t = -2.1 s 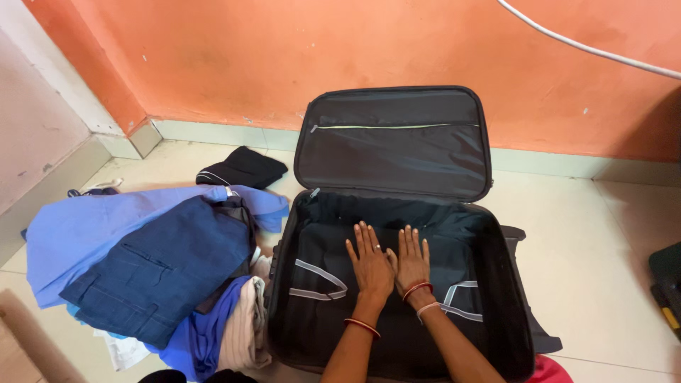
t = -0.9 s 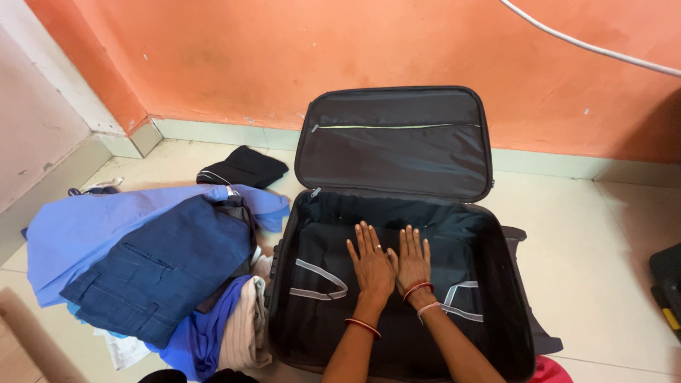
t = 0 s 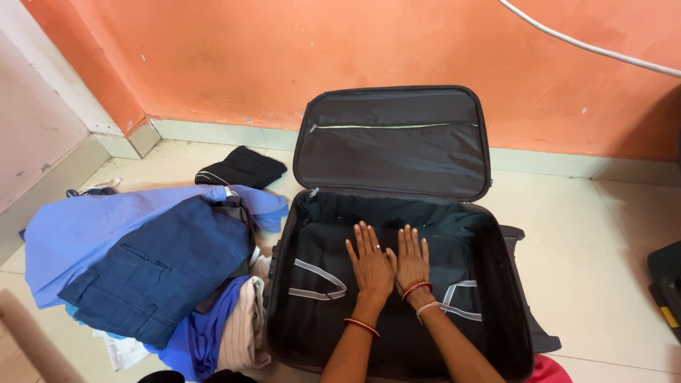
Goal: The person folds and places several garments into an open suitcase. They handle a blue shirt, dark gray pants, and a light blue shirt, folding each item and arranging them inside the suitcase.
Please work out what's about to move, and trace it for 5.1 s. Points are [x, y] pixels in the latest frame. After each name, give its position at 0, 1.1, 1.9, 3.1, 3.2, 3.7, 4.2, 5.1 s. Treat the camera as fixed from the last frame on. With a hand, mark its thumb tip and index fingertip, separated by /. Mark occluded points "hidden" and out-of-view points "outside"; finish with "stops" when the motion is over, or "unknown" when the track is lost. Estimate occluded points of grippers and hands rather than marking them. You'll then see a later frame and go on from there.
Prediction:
navy blue pants: [160, 268] [160, 268] [149, 274] [411, 272] [414, 264] [395, 241] [400, 248] [399, 270]
left hand: [388, 249]/[367, 226] [381, 248]/[373, 246] [209, 220]/[196, 209] [398, 250]/[393, 254] [394, 234]/[386, 237] [334, 200]/[339, 222] [357, 207]/[340, 195] [356, 232]/[350, 218]
right hand: [388, 250]/[404, 229] [384, 248]/[391, 258] [386, 254]/[395, 261] [416, 259]/[415, 248] [419, 262]/[421, 249] [444, 251]/[444, 252] [499, 205]/[508, 200] [393, 263]/[402, 245]

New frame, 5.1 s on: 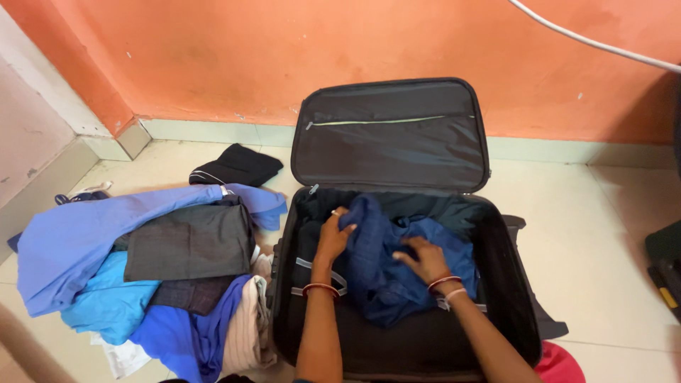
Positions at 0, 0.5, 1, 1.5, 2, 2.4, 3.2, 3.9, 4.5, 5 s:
navy blue pants: [399, 264] [406, 273] [473, 248] [419, 263] [417, 261] [410, 264] [454, 242] [403, 274] [401, 281] [382, 255]
left hand: [355, 228]/[348, 213] [407, 253]/[400, 229] [375, 236]/[367, 226] [333, 245]/[332, 233] [351, 272]/[344, 246] [333, 241]/[327, 238] [312, 230]/[303, 215] [390, 228]/[383, 226] [386, 222]/[383, 221] [329, 203]/[323, 182]
right hand: [393, 257]/[402, 239] [424, 236]/[422, 233] [557, 170]/[555, 174] [476, 217]/[485, 211] [457, 234]/[448, 222] [477, 230]/[475, 222] [622, 225]/[641, 207] [413, 229]/[419, 221] [388, 251]/[399, 236] [394, 253]/[409, 236]

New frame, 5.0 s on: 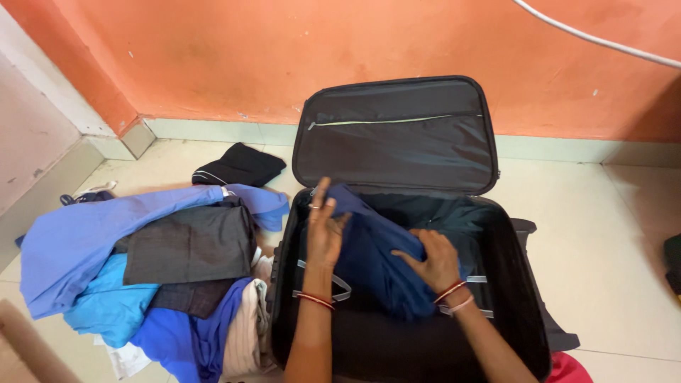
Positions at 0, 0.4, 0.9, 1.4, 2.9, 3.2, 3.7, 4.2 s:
navy blue pants: [383, 255] [424, 220] [424, 227] [400, 253] [412, 251] [416, 256] [414, 278] [390, 221]
left hand: [330, 202]/[325, 181] [343, 173]/[339, 144] [347, 154]/[333, 127] [365, 193]/[360, 167] [319, 190]/[302, 174] [343, 201]/[327, 185] [407, 234]/[403, 224] [299, 191]/[294, 183]
right hand: [396, 254]/[411, 236] [520, 199]/[524, 201] [494, 169]/[501, 167] [377, 285]/[392, 275] [453, 228]/[447, 232] [470, 226]/[456, 234] [426, 253]/[424, 240] [489, 232]/[493, 217]

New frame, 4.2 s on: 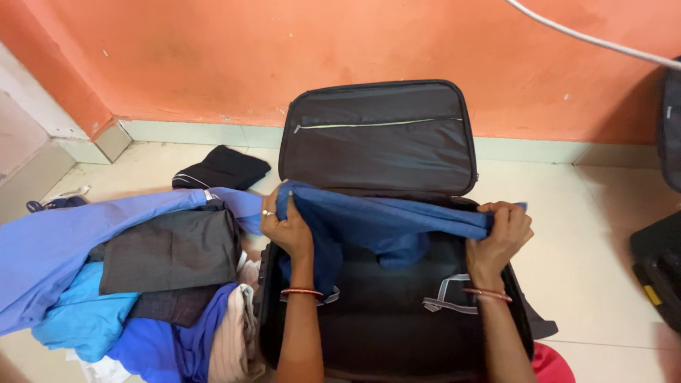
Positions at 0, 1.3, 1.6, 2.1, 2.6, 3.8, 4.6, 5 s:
navy blue pants: [378, 220] [334, 267] [334, 251] [329, 266] [336, 271] [343, 249] [454, 213] [477, 242]
left hand: [287, 193]/[281, 185] [275, 195]/[273, 191] [271, 191]/[267, 188] [261, 193]/[261, 192] [260, 192]/[258, 193] [261, 191]/[260, 192] [343, 222]/[337, 207] [338, 232]/[330, 217]
right hand: [473, 228]/[476, 213] [412, 279]/[409, 270] [451, 202]/[454, 191] [433, 285]/[434, 275] [400, 348]/[413, 326] [419, 272]/[430, 251] unknown

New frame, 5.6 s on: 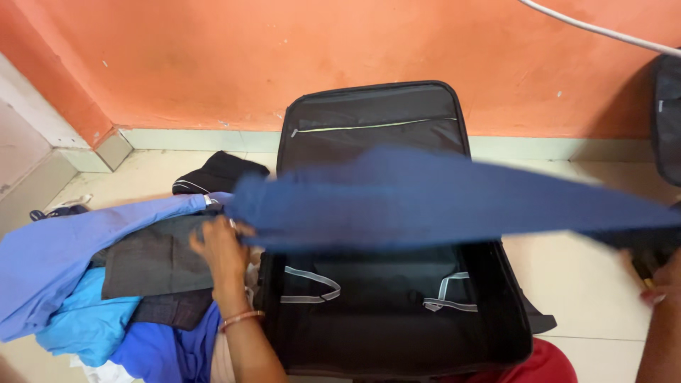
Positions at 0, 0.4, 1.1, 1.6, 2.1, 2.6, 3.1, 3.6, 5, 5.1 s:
navy blue pants: [426, 202] [387, 231] [386, 230] [378, 232] [326, 272] [300, 280] [309, 281] [308, 283] [408, 281] [409, 280]
left hand: [243, 245]/[247, 230] [246, 261]/[237, 257] [245, 238]/[256, 252] [245, 229]/[236, 226] [149, 251]/[147, 240] [155, 248]/[151, 239] [183, 246]/[180, 242] [189, 246]/[185, 241] [312, 226]/[304, 205] [296, 225]/[285, 204]
right hand: [634, 244]/[640, 239] [587, 269]/[587, 256] [360, 271]/[363, 241] [369, 263]/[376, 234] [347, 298]/[352, 264] [435, 251]/[446, 252] [432, 257]/[458, 258] [445, 225]/[439, 230] [521, 233]/[522, 230] [533, 236]/[537, 234]

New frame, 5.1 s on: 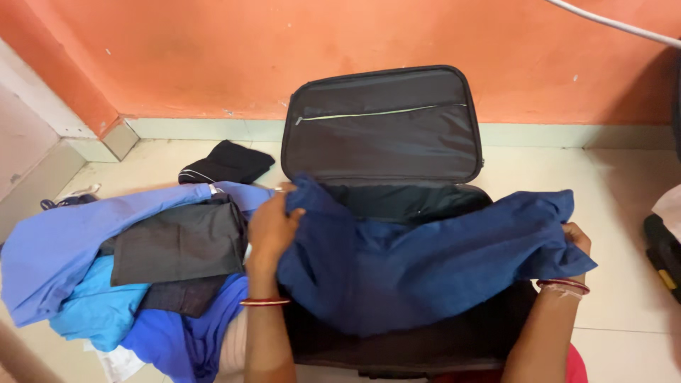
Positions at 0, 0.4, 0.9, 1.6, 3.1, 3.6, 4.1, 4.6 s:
navy blue pants: [415, 268] [400, 264] [395, 271] [391, 269] [400, 277] [404, 264] [397, 266] [425, 270]
left hand: [301, 213]/[290, 192] [253, 220]/[237, 205] [259, 228]/[247, 211] [273, 226]/[248, 229] [251, 226]/[246, 217] [255, 227]/[236, 224] [263, 222]/[227, 209] [326, 217]/[302, 190]
right hand: [544, 224]/[548, 222] [549, 228]/[562, 226] [573, 237]/[607, 235] [351, 231]/[353, 211] [345, 256]/[348, 247] [275, 222]/[278, 201] [316, 240]/[315, 230] [364, 237]/[355, 251]

